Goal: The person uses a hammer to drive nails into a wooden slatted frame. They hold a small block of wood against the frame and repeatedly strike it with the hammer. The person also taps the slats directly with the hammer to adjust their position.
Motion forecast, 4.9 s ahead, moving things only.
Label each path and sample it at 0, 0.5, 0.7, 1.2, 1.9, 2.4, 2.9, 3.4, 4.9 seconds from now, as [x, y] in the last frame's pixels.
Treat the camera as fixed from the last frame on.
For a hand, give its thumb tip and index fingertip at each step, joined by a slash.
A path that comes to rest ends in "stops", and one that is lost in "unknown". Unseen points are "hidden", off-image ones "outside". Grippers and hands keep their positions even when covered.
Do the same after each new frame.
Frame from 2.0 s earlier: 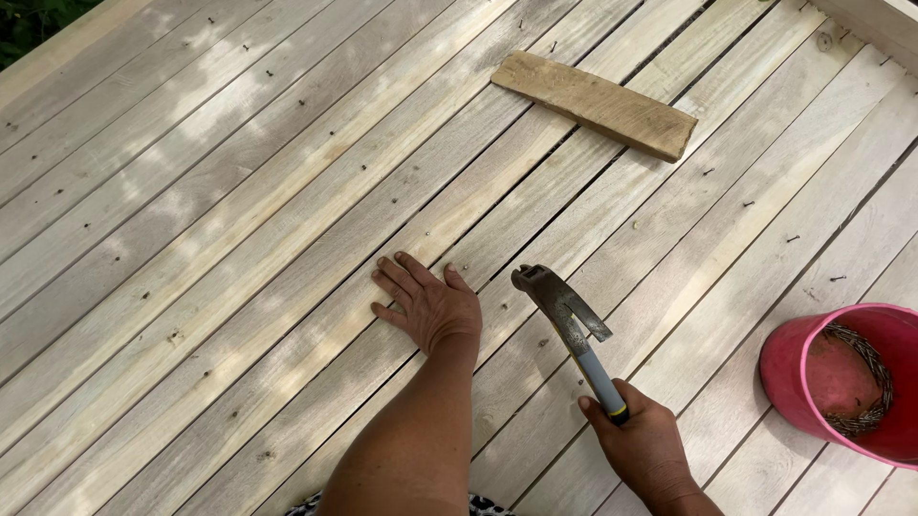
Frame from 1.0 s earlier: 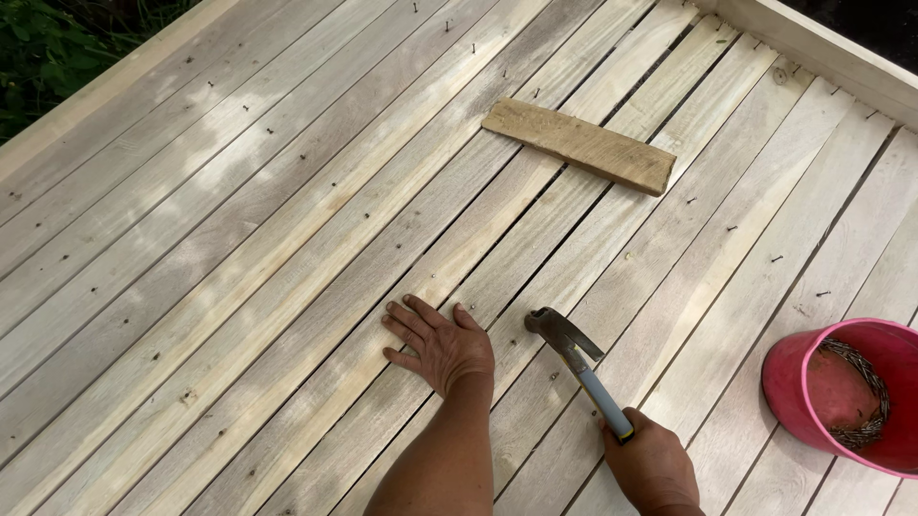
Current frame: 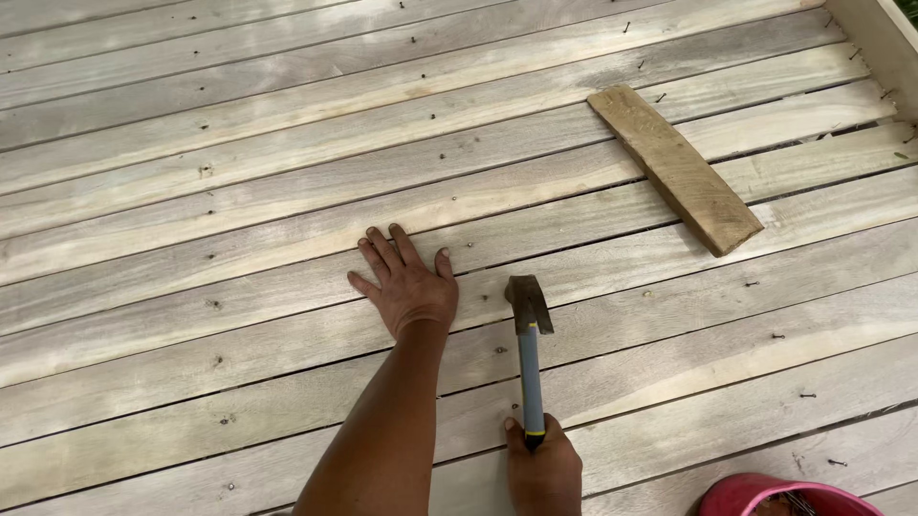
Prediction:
claw hammer with grey, yellow and black handle: [532, 401] [585, 405] [588, 410] [617, 419] [592, 362] [593, 363] [580, 377] [560, 360] [567, 378]
left hand: [440, 251]/[391, 226] [440, 247]/[393, 223] [445, 247]/[398, 223] [452, 248]/[406, 225] [453, 253]/[409, 229] [452, 246]/[406, 222] [450, 243]/[407, 222] [442, 279]/[401, 251] [441, 277]/[404, 243]
right hand: [509, 422]/[529, 432] [562, 449]/[588, 452] [561, 438]/[583, 440] [569, 413]/[594, 411] [570, 406]/[594, 403] [566, 411]/[592, 415] [573, 418]/[587, 422] [553, 397]/[568, 400] [553, 413]/[571, 433]

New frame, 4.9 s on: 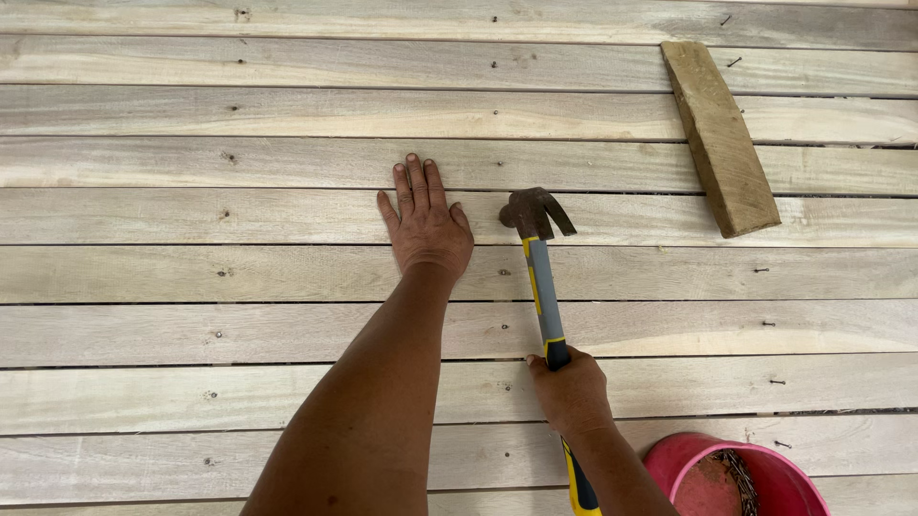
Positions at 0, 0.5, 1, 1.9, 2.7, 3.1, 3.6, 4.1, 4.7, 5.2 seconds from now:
claw hammer with grey, yellow and black handle: [551, 330] [571, 257] [582, 253] [577, 249] [564, 252] [559, 213] [556, 207] [560, 210] [552, 255] [554, 200]
left hand: [454, 205]/[426, 161] [464, 193]/[454, 142] [471, 192]/[457, 143] [476, 190]/[459, 145] [466, 184]/[446, 135] [473, 191]/[448, 138] [472, 190]/[446, 135] [475, 194]/[449, 139] [463, 178]/[446, 116] [470, 181]/[448, 120]
right hand: [529, 358]/[540, 380] [537, 284]/[557, 320] [545, 277]/[562, 306] [543, 285]/[561, 313] [537, 285]/[554, 311] [533, 232]/[554, 256] [528, 239]/[549, 262] [531, 241]/[547, 264] [528, 277]/[541, 289] [527, 222]/[543, 240]

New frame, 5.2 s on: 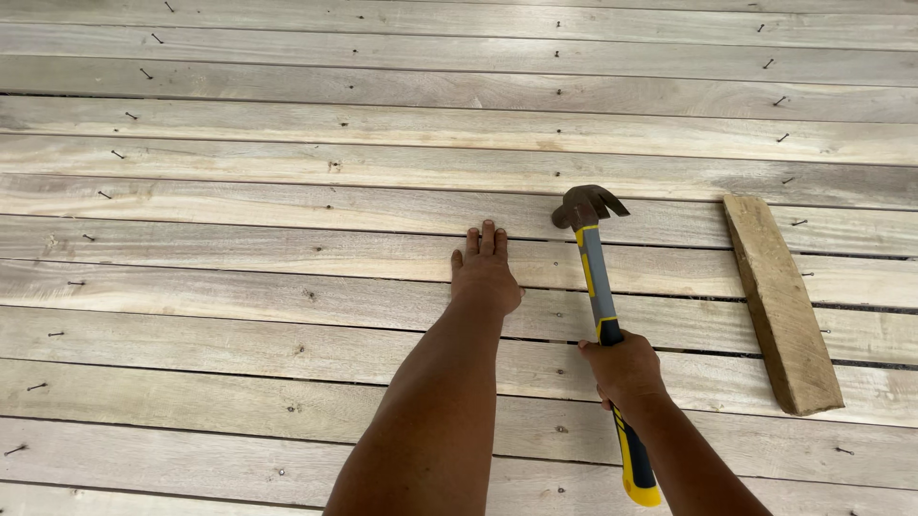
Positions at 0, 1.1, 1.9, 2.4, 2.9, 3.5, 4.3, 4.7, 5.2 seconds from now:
claw hammer with grey, yellow and black handle: [605, 320] [614, 280] [595, 329] [602, 267] [601, 266] [608, 257] [588, 305] [580, 380] [573, 412]
left hand: [519, 286]/[500, 227] [522, 293]/[500, 227] [522, 236]/[507, 192] [524, 237]/[508, 195] [527, 229]/[509, 185] [528, 234]/[512, 189] [527, 259]/[508, 213] [535, 312]/[520, 258] [544, 378]/[530, 295]
right hand: [576, 340]/[593, 359] [584, 307]/[603, 328] [574, 352]/[588, 373] [571, 296]/[595, 314] [576, 285]/[596, 302] [584, 290]/[605, 305] [559, 338]/[574, 350] [549, 405]/[566, 427] [548, 431]/[554, 453]

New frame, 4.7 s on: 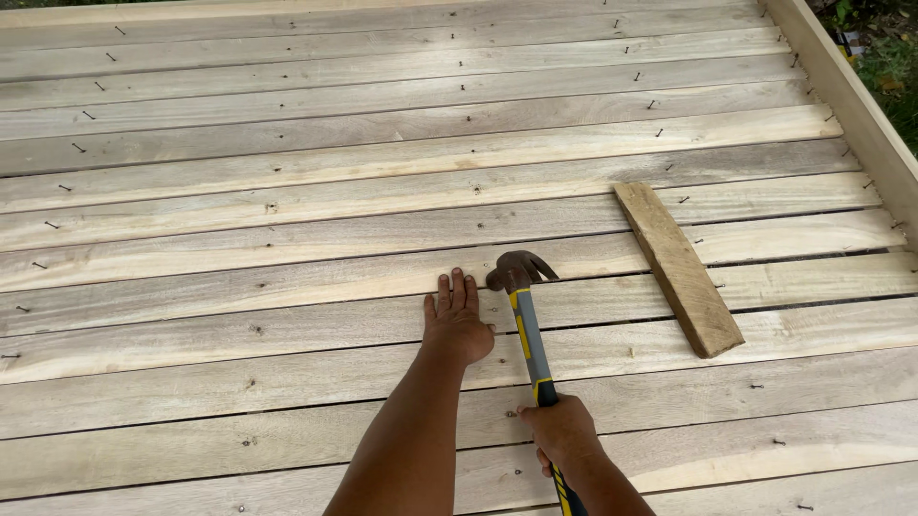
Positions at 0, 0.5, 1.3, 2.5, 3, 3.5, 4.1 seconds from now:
claw hammer with grey, yellow and black handle: [542, 381] [542, 415] [554, 392] [789, 445] [787, 459] [773, 465] [751, 443]
pink plastic bucket of nails: hidden hidden hidden outside [601, 312] [587, 299] [587, 299]
left hand: [490, 323]/[468, 276] [508, 385]/[483, 309] [471, 354]/[458, 291] [664, 459]/[665, 448] [534, 255]/[535, 217] [649, 345]/[647, 294] [644, 326]/[639, 284]
right hand: [518, 411]/[536, 429] [521, 438]/[530, 459] [527, 427]/[546, 443] [738, 452]/[754, 475] [739, 471]/[756, 495] [724, 460]/[733, 482] [707, 441]/[711, 465]

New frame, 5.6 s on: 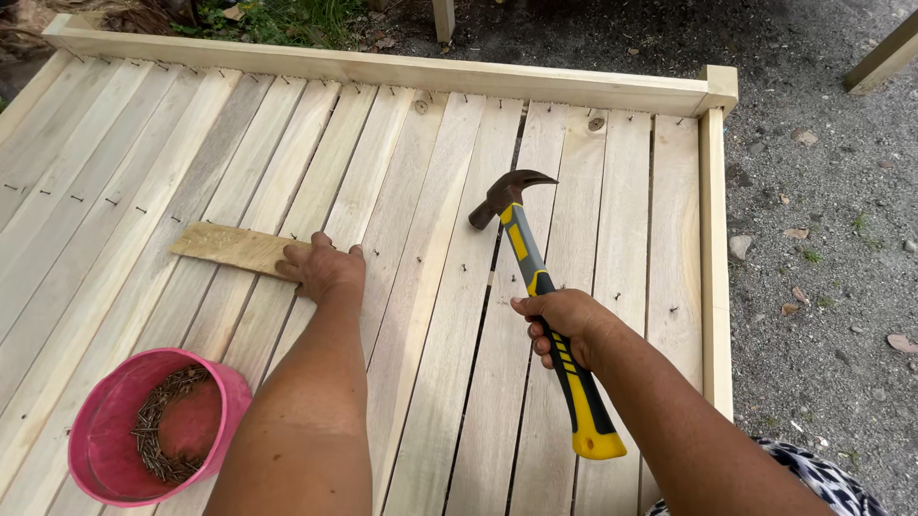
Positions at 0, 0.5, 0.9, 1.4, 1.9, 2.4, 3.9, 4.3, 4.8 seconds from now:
claw hammer with grey, yellow and black handle: [541, 290] [566, 305] [599, 305] [663, 310] [652, 282] [705, 227] [744, 255] [786, 197] [802, 190]
small wedge-shaped wooden block: [251, 251] [248, 254] [367, 220] [591, 156] [615, 111] [607, 113] [661, 98] [682, 96] [709, 97]
left hand: [355, 260]/[329, 250] [322, 253]/[316, 247] [306, 171]/[298, 149] [548, 144]/[551, 113] [612, 116]/[591, 48] [606, 140]/[583, 77] [644, 131]/[631, 75] [667, 133]/[649, 92] [678, 145]/[660, 97]
right hand: [509, 303]/[524, 315] [536, 313]/[548, 329] [567, 320]/[582, 329] [624, 312]/[639, 326] [616, 292]/[630, 305] [668, 251]/[686, 257] [703, 275]/[720, 280] [731, 225]/[747, 236] [742, 223]/[763, 240]

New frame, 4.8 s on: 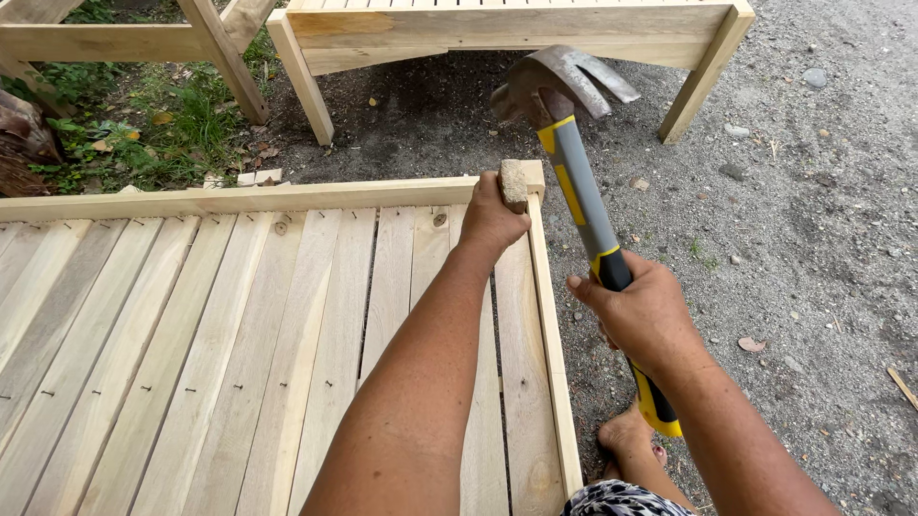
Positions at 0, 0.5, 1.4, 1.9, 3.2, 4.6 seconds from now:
claw hammer with grey, yellow and black handle: [605, 254] [589, 289] [582, 296] [547, 312] [585, 325] [610, 413]
small wedge-shaped wooden block: [514, 193] [502, 210] [487, 216] [477, 216] [486, 218] [496, 220]
left hand: [526, 217]/[502, 181] [514, 231]/[492, 196] [497, 233]/[481, 193] [511, 228]/[474, 170] [500, 241]/[484, 194] [512, 245]/[494, 186]
right hand: [569, 288]/[592, 297] [565, 319]/[587, 328] [554, 318]/[579, 336] [518, 321]/[540, 309] [558, 331]/[574, 331] [592, 432]/[605, 422]

